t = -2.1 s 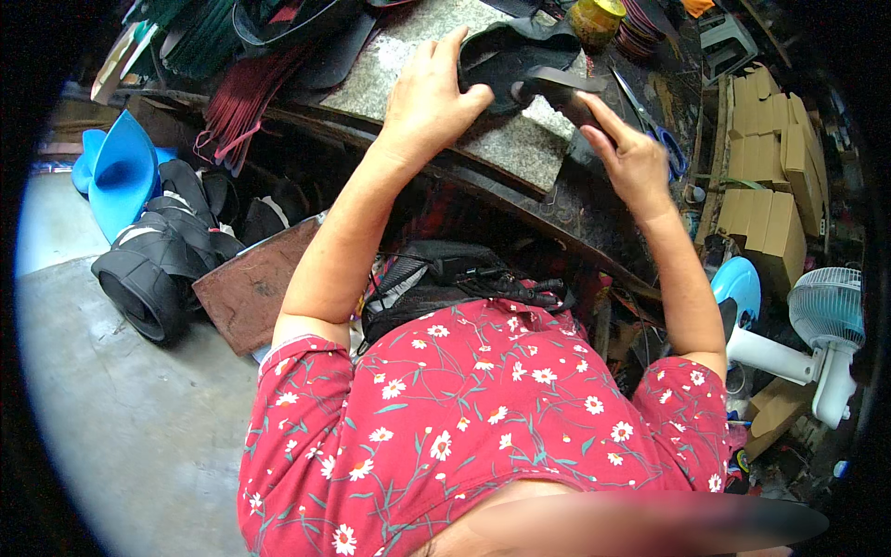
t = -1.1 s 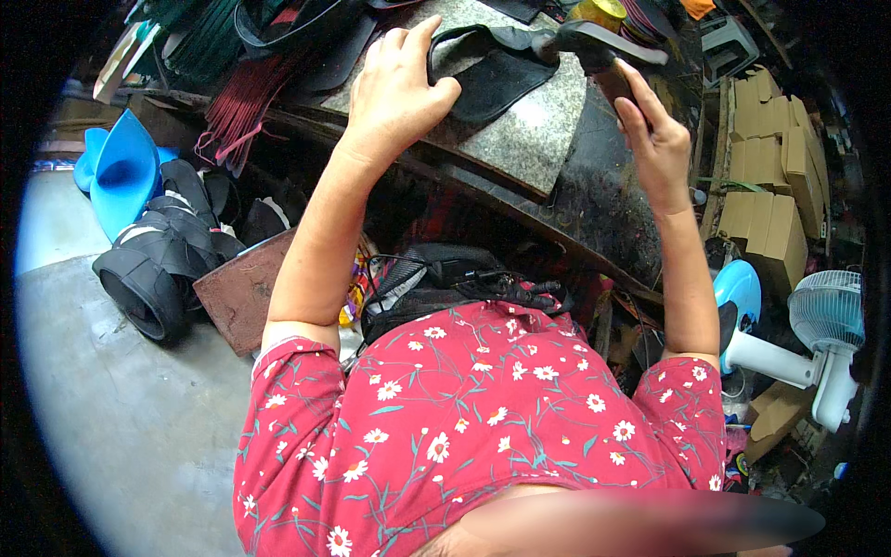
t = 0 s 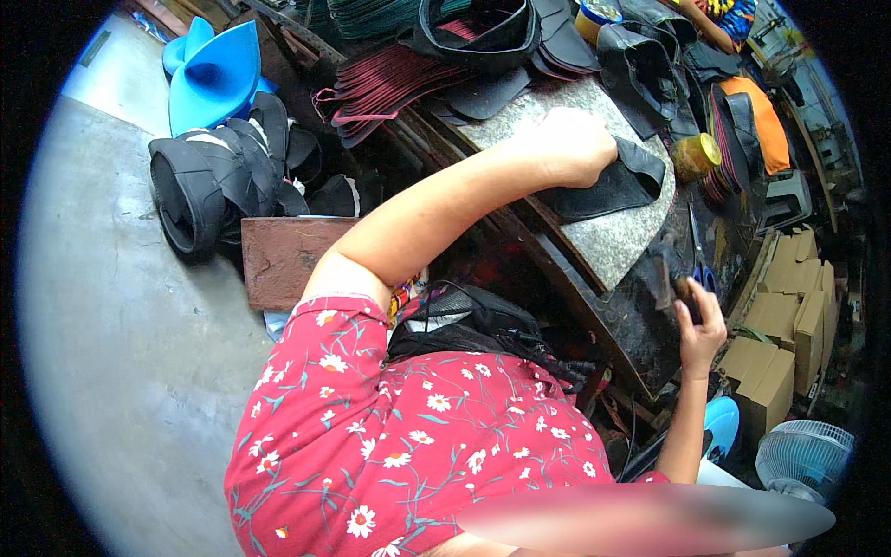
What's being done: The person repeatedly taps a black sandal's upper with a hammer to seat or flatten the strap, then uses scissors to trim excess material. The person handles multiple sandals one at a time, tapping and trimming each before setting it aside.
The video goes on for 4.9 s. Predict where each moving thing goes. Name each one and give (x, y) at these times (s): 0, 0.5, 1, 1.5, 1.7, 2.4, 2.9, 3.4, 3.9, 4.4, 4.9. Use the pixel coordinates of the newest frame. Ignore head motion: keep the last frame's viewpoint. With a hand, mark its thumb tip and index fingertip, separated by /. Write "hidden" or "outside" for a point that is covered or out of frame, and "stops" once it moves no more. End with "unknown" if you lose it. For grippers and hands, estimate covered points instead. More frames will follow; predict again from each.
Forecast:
blue-handled scissors: (699, 259) (700, 266) (707, 262) (695, 247) (701, 256) (686, 270) (681, 253) (709, 275) (692, 264) (701, 266) hidden
black leather sandal upper: (613, 181) (576, 149) (616, 180) (610, 187) (608, 188) (629, 213) (616, 219) (615, 219) (633, 226) (615, 235) (560, 57)
left hand: (589, 159)/(592, 156) (624, 216)/(610, 190) (639, 164)/(643, 163) (635, 171)/(636, 165) (634, 173)/(636, 168) (632, 207)/(635, 173) (589, 167)/(608, 160) (605, 163)/(613, 159) (614, 172)/(633, 171) (630, 183)/(648, 183) (544, 40)/(569, 12)
right hand: (680, 300)/(692, 278) (696, 304)/(710, 293) (685, 291)/(703, 277) (671, 278)/(700, 264) (675, 281)/(701, 272) (672, 284)/(694, 292) (666, 282)/(694, 273) (696, 286)/(710, 286) (683, 299)/(712, 276) (696, 287)/(712, 288) (573, 128)/(572, 84)

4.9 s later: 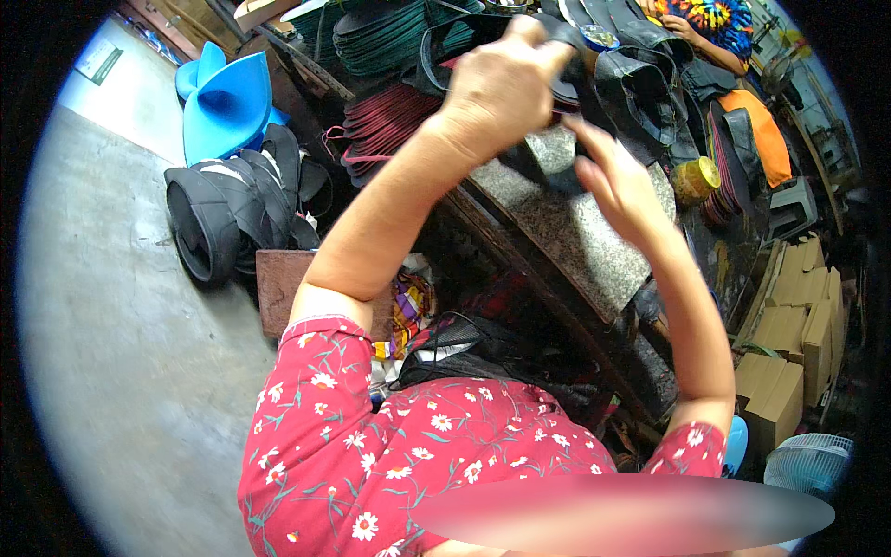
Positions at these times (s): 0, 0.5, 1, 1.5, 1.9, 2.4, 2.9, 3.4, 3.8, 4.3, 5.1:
black leather sandal upper: (554, 97) (498, 68) (516, 68) (488, 70) stops
black leather sandal upper: (633, 100) (633, 100) (633, 100) (633, 100) (633, 100) (633, 100) (676, 129) (631, 234) (625, 250) (625, 217) (613, 202)
left hand: (541, 77)/(563, 48) (454, 94)/(440, 51) (464, 43)/(447, 48) (448, 41)/(432, 52) (435, 43)/(415, 54) (632, 137)/(635, 108) (681, 179)/(679, 176) (608, 276)/(612, 254) (620, 289)/(633, 272) (572, 260)/(612, 247) (591, 227)/(609, 209)
right hand: (570, 161)/(569, 118) (502, 48)/(491, 24) (627, 2)/(605, 3) (801, 308)/(793, 284) (794, 357)/(793, 330) (785, 389)/(789, 353) (831, 401)/(850, 360) (688, 257)/(680, 227) (687, 237)/(687, 216) (685, 237)/(696, 216) (664, 268)/(654, 238)

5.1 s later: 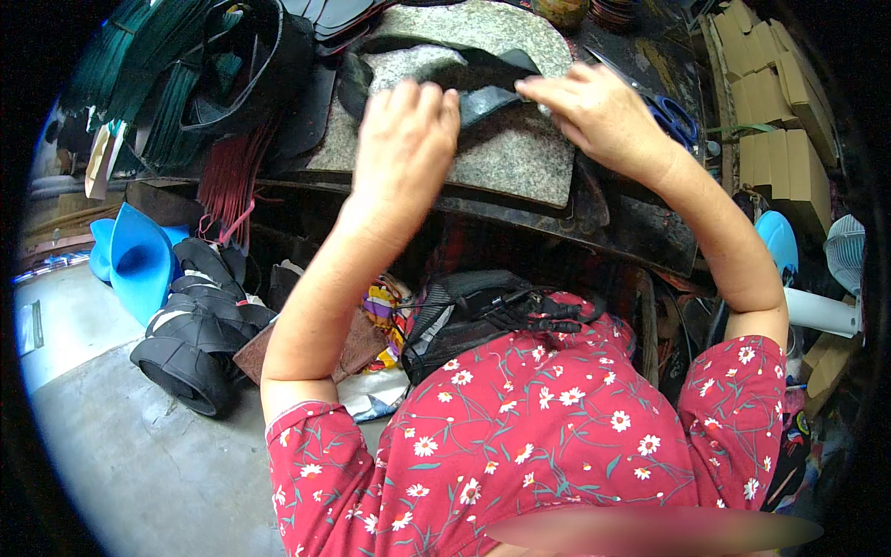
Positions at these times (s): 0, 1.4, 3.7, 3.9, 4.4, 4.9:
metal hammer with wooden handle: (599, 175) (599, 175) (588, 99) (579, 107) (590, 85) (573, 122)
black leather sandal upper: (452, 81) (470, 108) (470, 94) (489, 78) (470, 110) (471, 105)
left hand: (438, 125)/(446, 93) (482, 160)/(499, 138) (503, 150)/(499, 147) (505, 130)/(495, 122) (484, 173)/(489, 167) (489, 164)/(493, 159)
right hand: (563, 111)/(527, 86) (559, 114)/(554, 103) (614, 131)/(602, 96) (606, 130)/(595, 95) (618, 117)/(608, 81) (604, 136)/(595, 101)

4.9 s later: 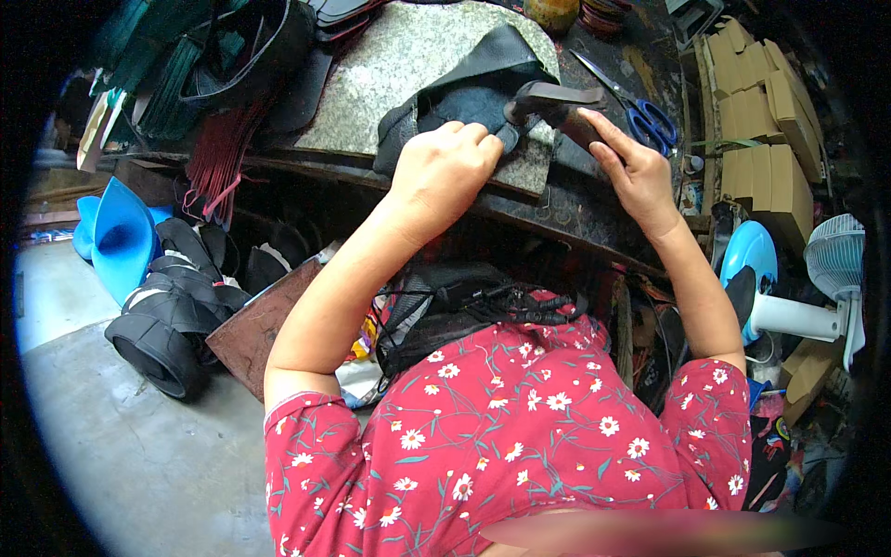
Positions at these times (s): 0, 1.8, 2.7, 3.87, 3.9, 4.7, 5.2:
metal hammer with wooden handle: (565, 116) (563, 119) (550, 123) (562, 115) (560, 110) (593, 85) (580, 112)
black leather sandal upper: (466, 100) (472, 95) (467, 91) (483, 74) (483, 74) (480, 76) (486, 108)
left hand: (479, 159)/(484, 153) (482, 163)/(487, 157) (479, 166)/(477, 163) (492, 160)/(499, 151) (492, 154)/(498, 147) (495, 168)/(501, 161) (516, 99)/(519, 78)
right hand: (593, 138)/(587, 104) (599, 131)/(591, 92) (579, 132)/(569, 94) (586, 132)/(578, 97) (590, 130)/(583, 96) (601, 129)/(597, 90) (613, 137)/(603, 101)

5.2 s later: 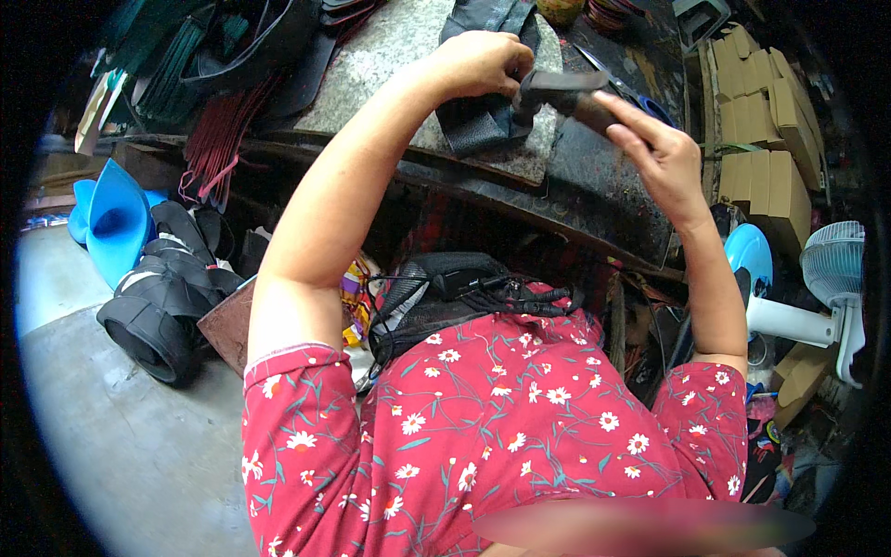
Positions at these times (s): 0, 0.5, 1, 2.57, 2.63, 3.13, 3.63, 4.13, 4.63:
metal hammer with wooden handle: (582, 104) (625, 82) (564, 123) (604, 140) (604, 141) (571, 163) stops
black leather sandal upper: (487, 97) (491, 100) (491, 76) (476, 65) (473, 65) (490, 183) (496, 148) stops
left hand: (518, 89)/(522, 69) (519, 89)/(515, 65) (470, 22)/(466, 23) (549, 69)/(525, 49) (537, 57)/(514, 39) (471, 137)/(483, 127) (459, 113)/(455, 89) (448, 118)/(454, 93) (450, 115)/(464, 86)
right hand: (613, 129)/(605, 94) (621, 140)/(615, 98) (587, 145)/(578, 112) (633, 163)/(636, 139) (631, 167)/(633, 145) (576, 192)/(533, 170) (523, 108)/(528, 85) (516, 107)/(516, 89) (519, 112)/(513, 92)

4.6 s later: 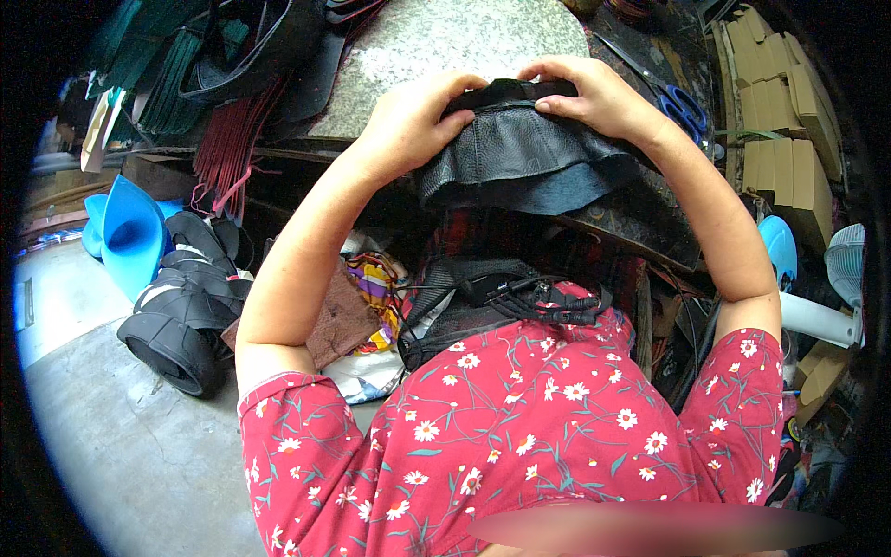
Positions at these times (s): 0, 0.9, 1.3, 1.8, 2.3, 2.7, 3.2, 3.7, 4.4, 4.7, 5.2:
black leather sandal upper: (521, 148) (518, 159) (515, 162) (538, 158) (521, 155) (536, 151) (546, 155) (462, 60) (465, 119) (462, 112) (516, 107)
left hand: (468, 114)/(481, 82) (464, 127)/(505, 112) (464, 129)/(499, 116) (469, 135)/(487, 127) (515, 127)/(501, 115) (506, 119)/(506, 105) (527, 116)/(511, 107) (469, 74)/(454, 113) (442, 88)/(418, 75) (423, 97)/(415, 88) (497, 69)/(495, 46)
right hand: (540, 107)/(532, 86) (552, 115)/(535, 103) (551, 110)/(519, 101) (524, 106)/(533, 107) (566, 110)/(586, 96) (560, 118)/(573, 107) (569, 121)/(575, 113) (482, 107)/(502, 89) (478, 38)/(471, 17) (502, 40)/(498, 6) (549, 40)/outside

